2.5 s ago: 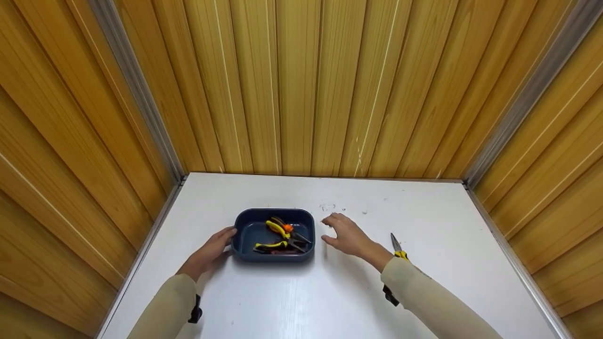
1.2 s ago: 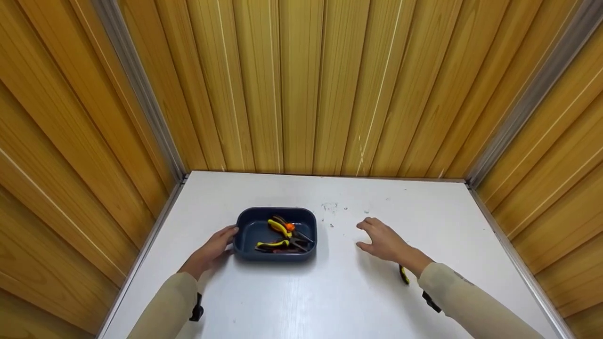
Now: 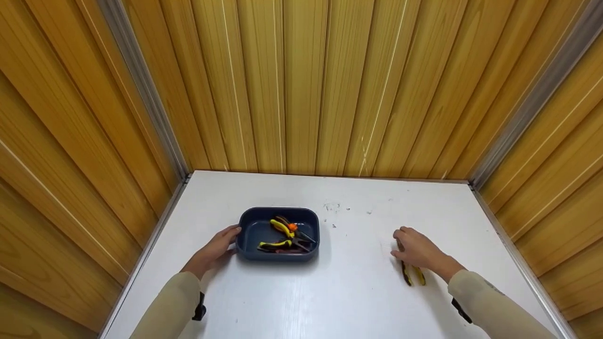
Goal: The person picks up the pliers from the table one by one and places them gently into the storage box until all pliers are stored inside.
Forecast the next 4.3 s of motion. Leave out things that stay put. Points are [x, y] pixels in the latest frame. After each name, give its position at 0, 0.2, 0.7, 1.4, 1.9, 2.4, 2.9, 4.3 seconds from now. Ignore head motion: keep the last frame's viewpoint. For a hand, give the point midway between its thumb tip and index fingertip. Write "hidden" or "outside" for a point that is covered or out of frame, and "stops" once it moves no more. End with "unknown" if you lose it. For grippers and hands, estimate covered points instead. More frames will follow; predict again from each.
yellow and black needle-nose pliers: [408, 266] [408, 266] [406, 259] [400, 253] [403, 255] [402, 255] [395, 246] [355, 223]
right hand: [398, 251] [403, 254] [409, 260] [404, 259] [410, 265] [413, 265] [404, 252] [364, 230]

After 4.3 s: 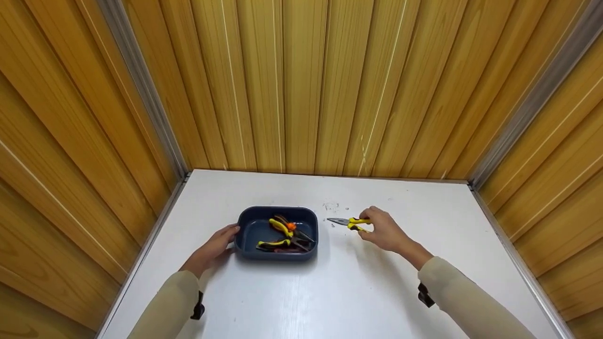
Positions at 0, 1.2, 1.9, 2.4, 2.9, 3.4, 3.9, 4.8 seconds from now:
yellow and black needle-nose pliers: [353, 223] [325, 226] [306, 226] [296, 229] [291, 230] [287, 234] stops
right hand: [363, 230] [336, 232] [317, 231] [306, 232] [301, 236] [297, 239] [295, 239] [305, 237]

